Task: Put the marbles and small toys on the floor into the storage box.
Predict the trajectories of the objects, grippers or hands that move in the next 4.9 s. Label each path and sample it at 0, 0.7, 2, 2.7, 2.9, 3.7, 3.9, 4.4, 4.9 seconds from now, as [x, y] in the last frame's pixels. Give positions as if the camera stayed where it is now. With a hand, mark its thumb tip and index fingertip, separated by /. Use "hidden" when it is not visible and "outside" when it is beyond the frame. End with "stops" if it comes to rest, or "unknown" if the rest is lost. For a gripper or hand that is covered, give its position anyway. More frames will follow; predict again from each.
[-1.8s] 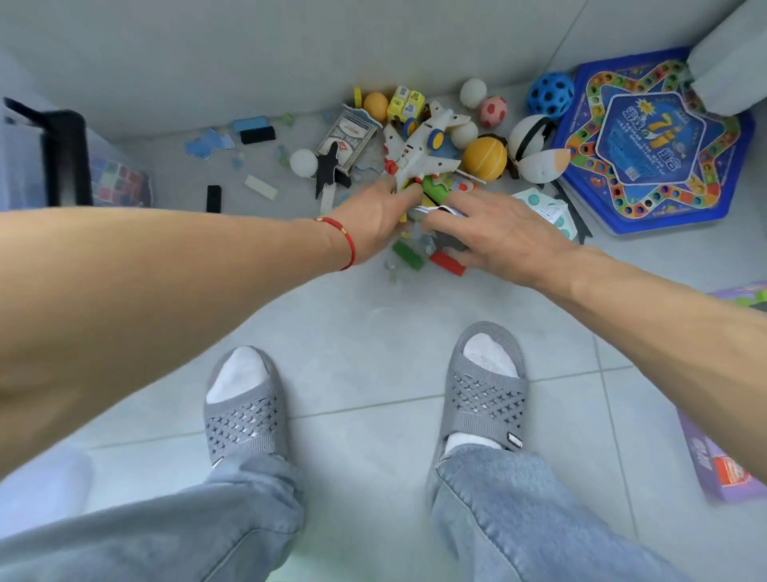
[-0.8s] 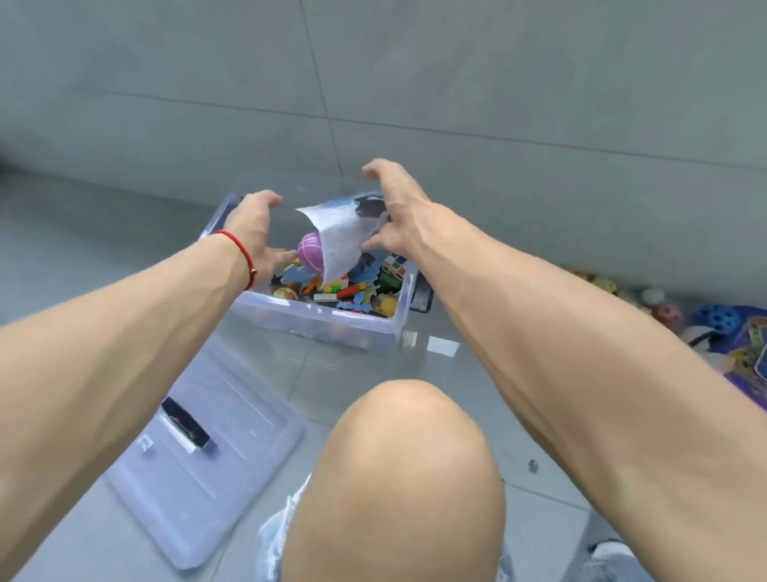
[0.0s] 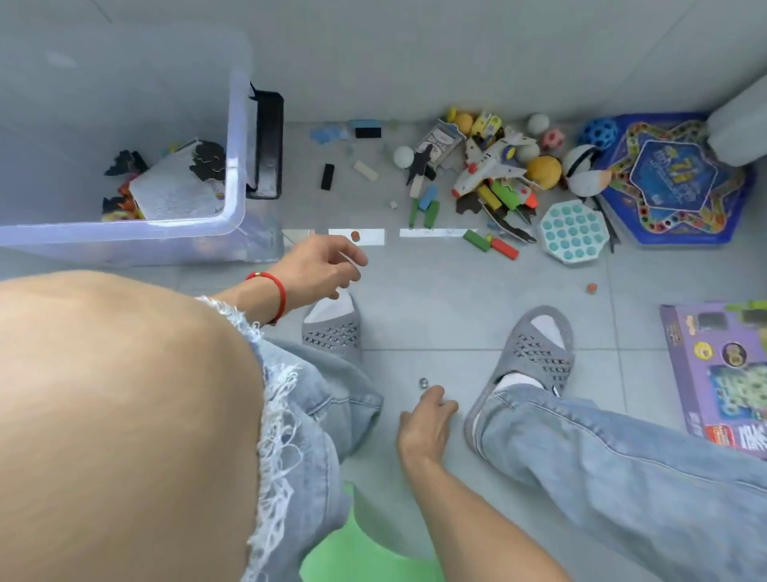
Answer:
red and green blocks: [491, 245] [491, 245] [491, 245] [491, 245] [491, 245] [491, 245] [491, 245] [475, 233] [477, 225]
handful of glass marbles: [419, 393] [437, 370] hidden hidden hidden [508, 254] [505, 248] [470, 249] [464, 251]
orange marble: [591, 288] [591, 288] [591, 288] [591, 288] [591, 288] [527, 251] [510, 241] hidden hidden
left hand: [347, 274]/[361, 270] [368, 295]/[383, 293] [399, 431]/[410, 431] [351, 279]/[341, 268] [345, 270]/[349, 269] [513, 256]/[527, 258] [500, 243]/[515, 246] [454, 237]/[469, 246] [450, 240]/[465, 248]
right hand: [415, 413]/[423, 401] [427, 354]/[425, 365] [433, 476]/[436, 499] [573, 268]/[578, 276] [628, 287]/[635, 291] [502, 275]/[497, 259] [505, 240]/[499, 236] [477, 237]/[489, 223] [492, 234]/[494, 224]

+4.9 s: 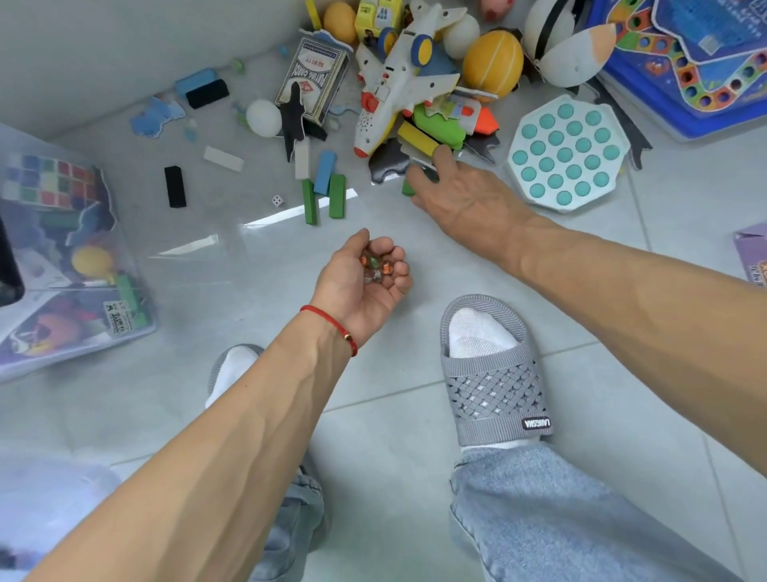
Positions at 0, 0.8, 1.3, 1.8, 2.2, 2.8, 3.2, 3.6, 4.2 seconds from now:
white and yellow toy airplane: [399, 82] [399, 82] [399, 82] [399, 82] [399, 82] [399, 82] [393, 92] [346, 127] [323, 202]
green toy gun with orange tip: [453, 121] [453, 121] [453, 121] [453, 121] [453, 121] [453, 121] [453, 121] [453, 121] [443, 107]
red and green blocks: [413, 187] [503, 184] hidden outside hidden hidden hidden hidden hidden
handful of glass marbles: [376, 268] [330, 281] outside hidden hidden hidden hidden hidden hidden
left hand: [370, 234]/[388, 248] [356, 251]/[354, 278] outside outside outside [66, 169]/[95, 135] [266, 221]/[259, 193] [269, 71]/[333, 119] [294, 156]/[315, 173]
right hand: [438, 194]/[437, 180] [425, 169]/[418, 174] unknown

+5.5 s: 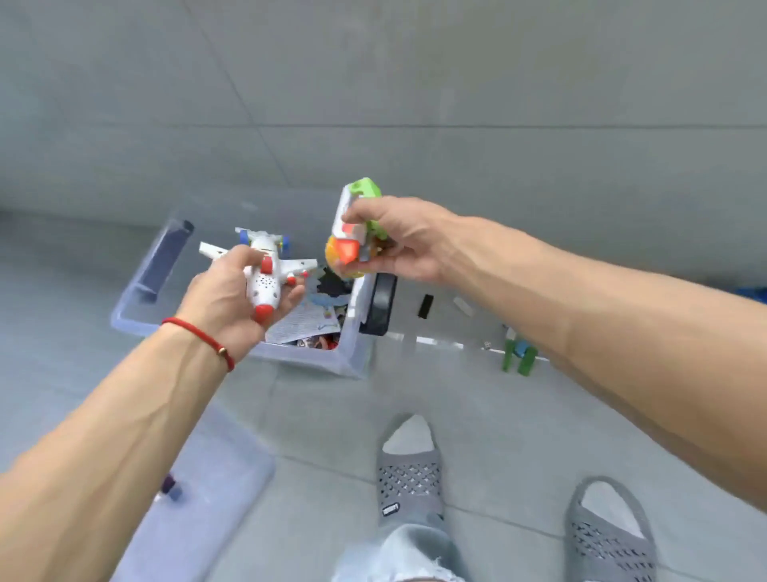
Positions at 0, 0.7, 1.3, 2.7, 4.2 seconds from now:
white and yellow toy airplane: [264, 270] [248, 300] stops
green toy gun with orange tip: [356, 218] [317, 265] stops
small orange basketball: [344, 256] [329, 320] stops
pair of green blocks: [519, 358] [519, 358] [522, 351] hidden [491, 399]
dark puzzle pieces and yellow block: [584, 354] [584, 354] [577, 351] [580, 377] [592, 397]
left hand: [267, 257]/[273, 259] [470, 320]/[482, 304] [527, 363]/[497, 340] [509, 378]/[517, 358] [513, 380]/[513, 378]
right hand: [343, 224]/[345, 220] [611, 325]/[608, 327] [555, 353]/[591, 341] [589, 360]/[581, 346] [592, 409]/[607, 407]

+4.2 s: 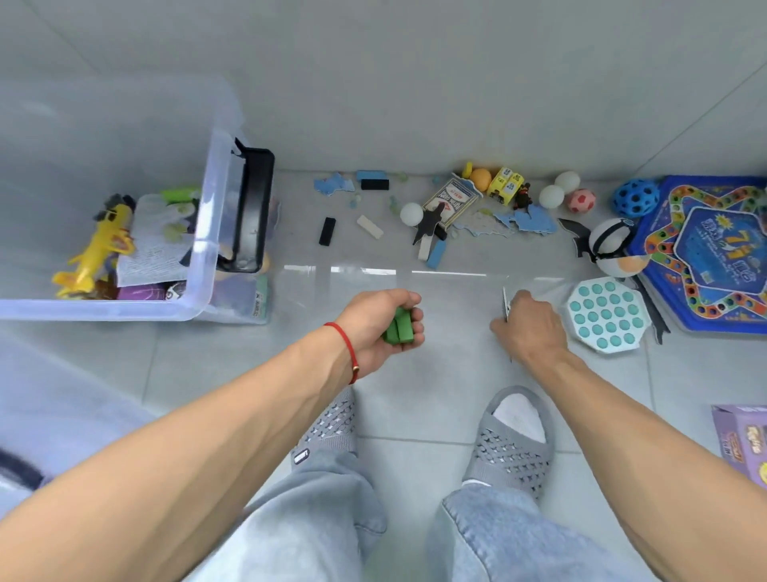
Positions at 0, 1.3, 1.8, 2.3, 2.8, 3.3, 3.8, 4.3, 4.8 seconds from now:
pair of green blocks: [399, 326] [150, 258] [150, 258] [150, 258] hidden hidden hidden hidden hidden
dark puzzle pieces and yellow block: [507, 307] [170, 248] stops
blue puzzle piece: hidden [284, 344] [296, 348] [110, 188] [181, 214] stops
black block: [327, 230] [327, 230] [327, 230] [327, 230] hidden hidden hidden [337, 253] [337, 254]
light blue puzzle piece: [333, 184] [333, 184] [333, 184] [333, 184] [336, 183] [338, 182] [338, 215] hidden hidden
blue and black blocks: [374, 180] [374, 180] [374, 180] [374, 180] [374, 180] [367, 182] [374, 204] [387, 203] [400, 203]
left hand: [418, 304]/[419, 301] [238, 384]/[243, 368] [257, 378]/[256, 366] outside/[13, 213] [329, 213]/[330, 188] [329, 225]/[335, 182] [325, 226]/[321, 204] [334, 241]/[322, 237] [339, 251]/[329, 247]
right hand: [503, 321]/[517, 316] [226, 257]/[225, 266] [259, 287]/[247, 299] [124, 115]/[107, 132] [407, 176]/[406, 179] [386, 213]/[371, 184] [393, 209]/[381, 185] [394, 199]/[379, 177] [382, 195]/[386, 191]

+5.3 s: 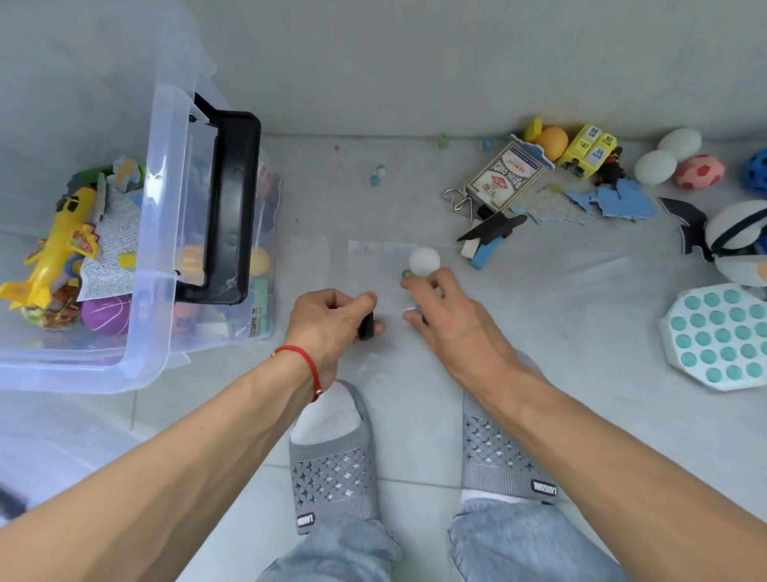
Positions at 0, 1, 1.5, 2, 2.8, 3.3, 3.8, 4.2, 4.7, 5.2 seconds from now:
black block: [367, 324] [236, 263] [68, 184] hidden hidden hidden hidden hidden hidden hidden
blue and black blocks: [448, 220] [465, 293] [337, 141] [117, 218] stops
white ping-pong ball: [424, 262] [434, 294] [232, 171] [108, 261] stops
playing card box: [507, 175] [507, 175] [507, 175] [507, 175] [490, 178] [505, 176] [381, 284] [392, 289] [394, 294] [402, 300]
blue, white and black blocks and pieces: [482, 245] [482, 245] [482, 245] [482, 245] [482, 245] [482, 245] [482, 245] [488, 239] [473, 229] [467, 233]
left hand: [374, 296]/[360, 309] [430, 262]/[418, 280] [77, 102]/[106, 137] outside [384, 180]/[376, 147] [414, 184]/[422, 177] [381, 242]/[420, 251] [383, 239]/[436, 268] [379, 245]/[427, 273] [379, 256]/[425, 279]
right hand: [410, 314]/[408, 288] [440, 282]/[443, 283] [170, 90]/[170, 119] outside/[19, 142] [460, 184]/[507, 157] [474, 181]/[513, 128] [516, 232]/[535, 209] [469, 253]/[541, 224] [471, 250]/[496, 226] [488, 243]/[497, 234]

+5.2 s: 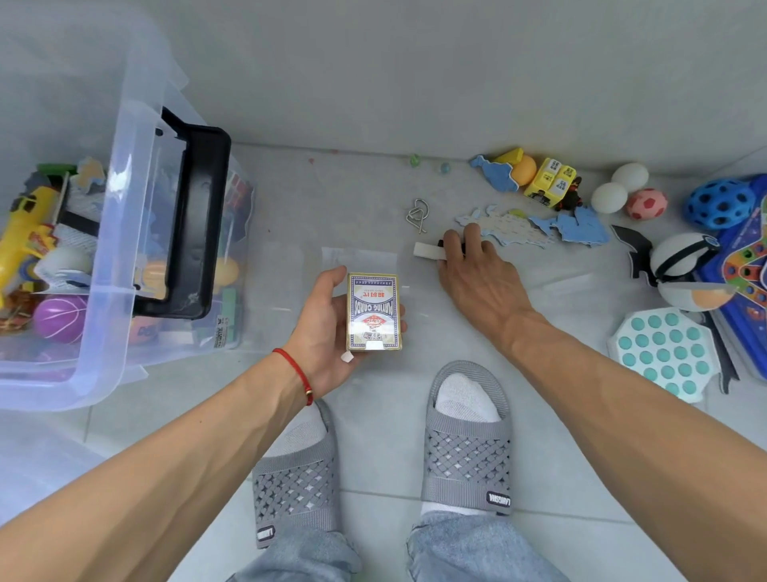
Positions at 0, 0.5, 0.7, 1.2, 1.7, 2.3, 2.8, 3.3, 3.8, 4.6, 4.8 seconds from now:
playing card box: [373, 312] [368, 316] [366, 320] [395, 304] outside [59, 190] stops
blue, white and black blocks and pieces: [436, 250] [452, 255] [451, 267] [479, 235] outside [52, 204] hidden hidden hidden hidden hidden
metal ring puzzle: [417, 215] [417, 215] [417, 215] [417, 215] hidden hidden [421, 235] [415, 219] [384, 145] [427, 194] [438, 206]
gray puzzle piece: [505, 227] [505, 227] [505, 227] hidden hidden hidden [516, 214] hidden hidden hidden hidden
left hand: [348, 271]/[393, 294] [338, 277]/[386, 298] [337, 282]/[385, 302] [356, 259]/[408, 285] outside [387, 160]/[375, 135] [414, 234]/[414, 223] [410, 226]/[403, 222] [393, 175]/[402, 156] [421, 166]/[403, 168] [442, 199]/[428, 206]
right hand: [456, 260]/[464, 253] [482, 270]/[472, 250] [488, 278]/[470, 254] [476, 216]/[467, 229] outside [454, 154]/[445, 162] [485, 249]/[479, 219] [489, 196]/[478, 179] [473, 201]/[466, 183] [520, 175]/[524, 161] [527, 175]/[527, 161]

